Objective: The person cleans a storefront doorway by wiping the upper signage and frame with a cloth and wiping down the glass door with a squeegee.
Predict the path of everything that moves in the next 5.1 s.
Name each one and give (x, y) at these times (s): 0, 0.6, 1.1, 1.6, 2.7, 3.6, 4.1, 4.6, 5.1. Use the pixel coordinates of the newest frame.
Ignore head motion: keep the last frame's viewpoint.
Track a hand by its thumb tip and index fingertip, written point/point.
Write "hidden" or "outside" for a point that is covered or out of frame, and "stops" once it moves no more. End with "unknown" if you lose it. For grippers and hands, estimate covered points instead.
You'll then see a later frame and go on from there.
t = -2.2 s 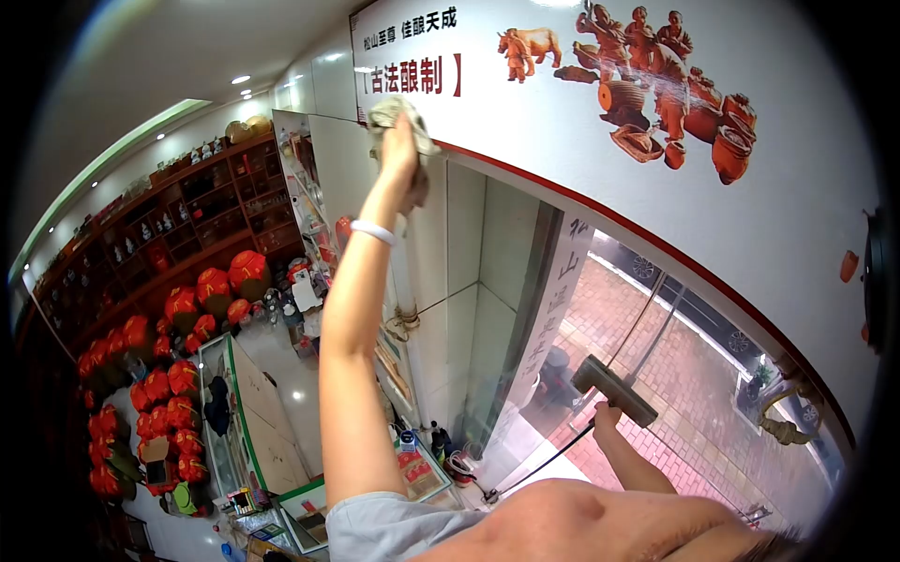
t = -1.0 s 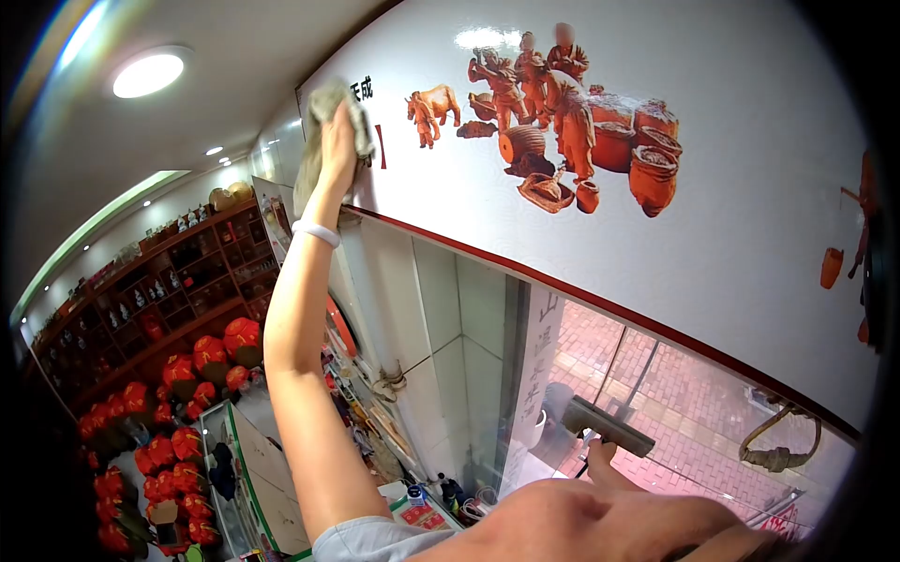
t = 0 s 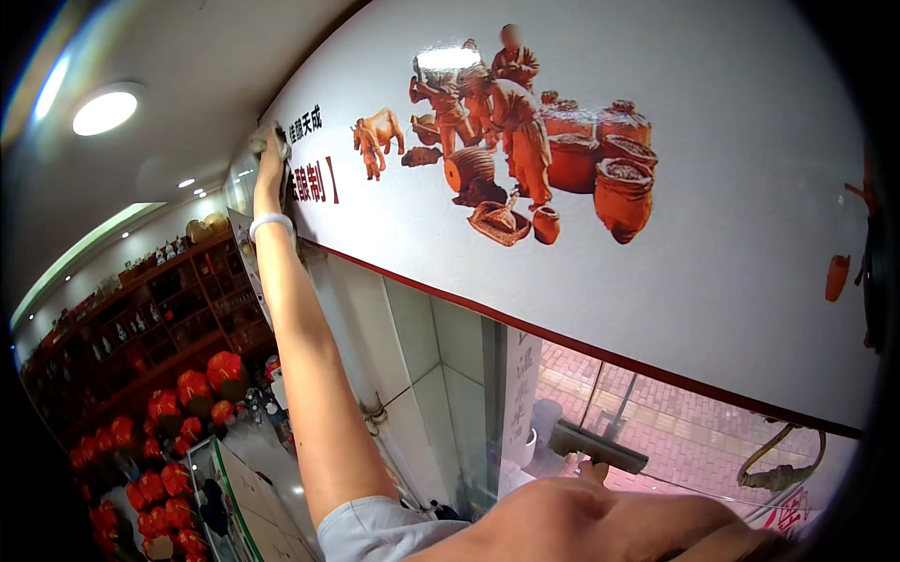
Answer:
beige cleaning cloth: (270, 148) (285, 227) (352, 394) (408, 247) (343, 120) (310, 292) (325, 269) (323, 281) (408, 295)
left hand: (270, 128)/(283, 136) (283, 219)/(297, 220) (341, 358)/(346, 363) (424, 264)/(416, 222) (384, 130)/(365, 86) (294, 269)/(301, 274) (332, 268)/(322, 263) (335, 286)/(324, 277) (419, 295)/(381, 268)

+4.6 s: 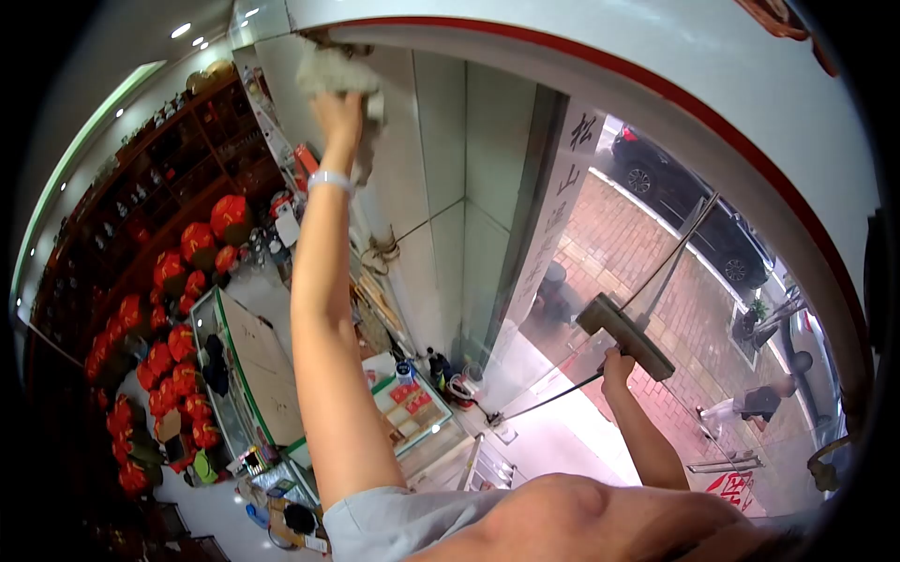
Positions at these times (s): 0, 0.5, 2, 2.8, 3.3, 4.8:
beige cleaning cloth: (342, 84) (480, 85) (570, 185) (366, 61) (693, 233) (451, 101)
left hand: (357, 90)/(342, 80) (496, 89)/(445, 42) (583, 186)/(539, 124) (330, 28)/(352, 17) (681, 194)/(711, 195) (406, 30)/(436, 18)

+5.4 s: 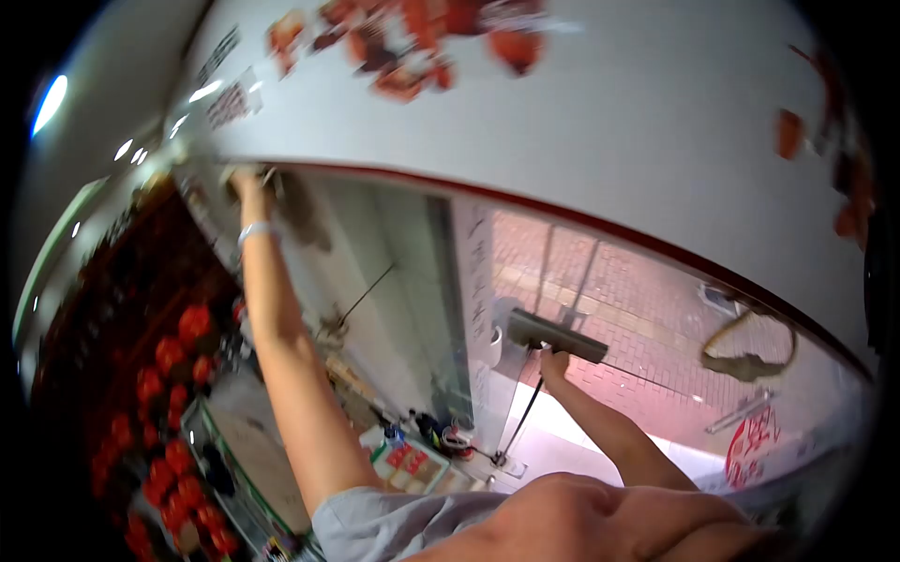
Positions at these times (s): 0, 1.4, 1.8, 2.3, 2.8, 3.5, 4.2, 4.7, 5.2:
beige cleaning cloth: (274, 190) (592, 305) (395, 224) (340, 192) (296, 189) (293, 221) (417, 162) (376, 155) (348, 151)
left hand: (240, 159)/(253, 150) (569, 229)/(573, 222) (340, 172)/(363, 157) (289, 160)/(312, 143) (261, 158)/(269, 149) (327, 168)/(318, 158) (424, 141)/(410, 124) (374, 135)/(367, 130) (352, 140)/(343, 138)

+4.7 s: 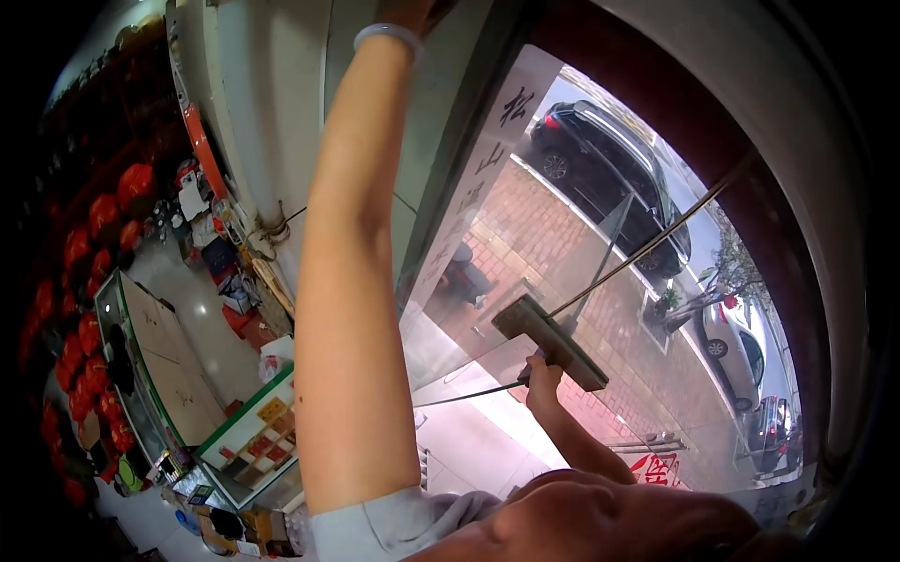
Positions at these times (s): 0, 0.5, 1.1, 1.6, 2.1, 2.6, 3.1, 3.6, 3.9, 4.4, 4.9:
beige cleaning cloth: (438, 16) (388, 5) (396, 258) (446, 74) (479, 351) (522, 317) (470, 363) (463, 340) (525, 308) (522, 337) (447, 345)
left hand: outside outside (431, 214)/(417, 205) (488, 51)/(460, 29) (484, 342)/(482, 337) (506, 324)/(510, 311) (478, 345)/(476, 336) (475, 338)/(478, 329) (517, 343)/(527, 328) (525, 352)/(535, 340) (461, 350)/(466, 337)

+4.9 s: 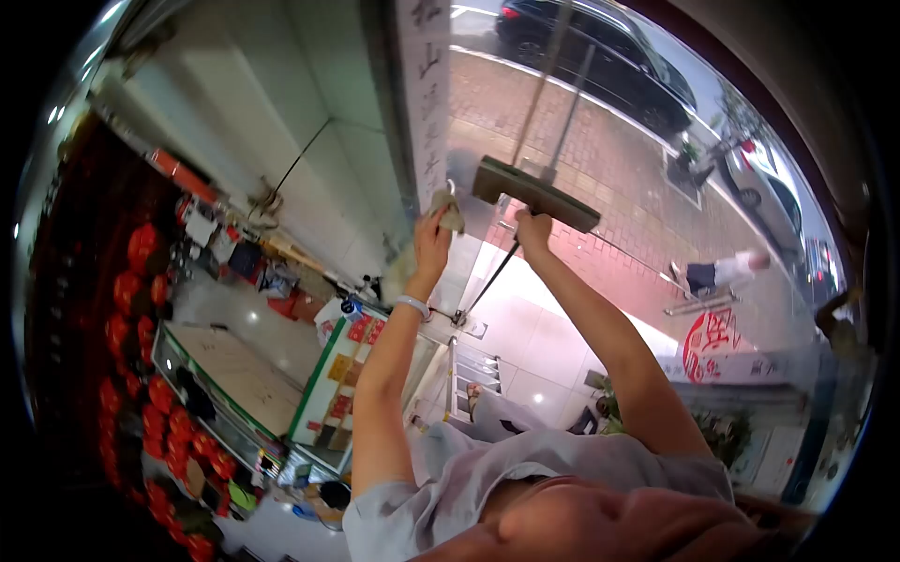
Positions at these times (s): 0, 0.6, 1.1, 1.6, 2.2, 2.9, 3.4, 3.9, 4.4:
beige cleaning cloth: (433, 228) (485, 265) (577, 221) (492, 167) (450, 178) (383, 391) (494, 214) (418, 215) (356, 401)
left hand: (447, 227)/(448, 214) (479, 214)/(477, 204) (569, 235)/(573, 230) (497, 186)/(500, 178) (439, 192)/(443, 180) (368, 374)/(369, 370) (490, 259)/(499, 236) (404, 219)/(402, 213) (338, 386)/(340, 388)

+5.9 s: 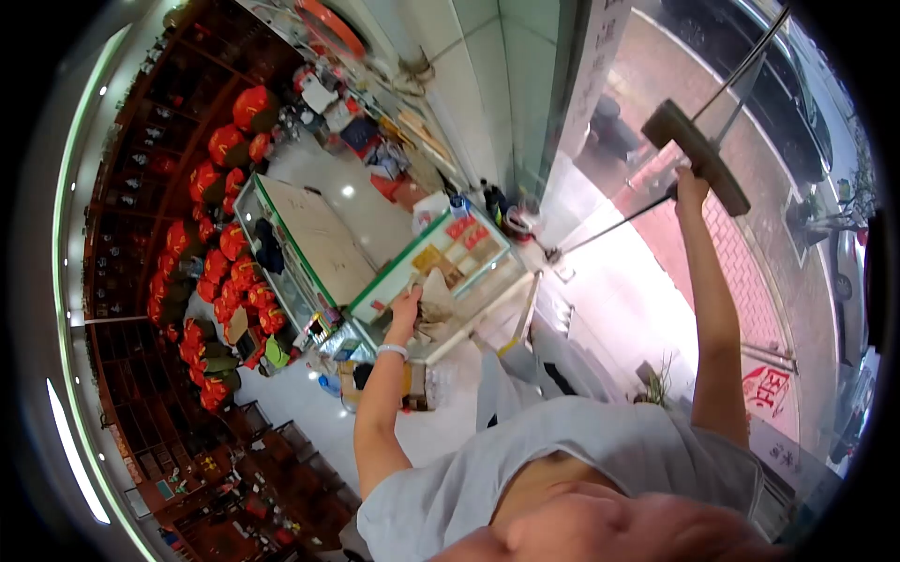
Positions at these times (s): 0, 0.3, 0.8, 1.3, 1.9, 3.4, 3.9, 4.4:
beige cleaning cloth: (432, 298) (406, 192) outside outside outside outside outside outside
left hand: (418, 287)/(425, 293) (396, 178)/(401, 187) outside outside outside outside outside outside

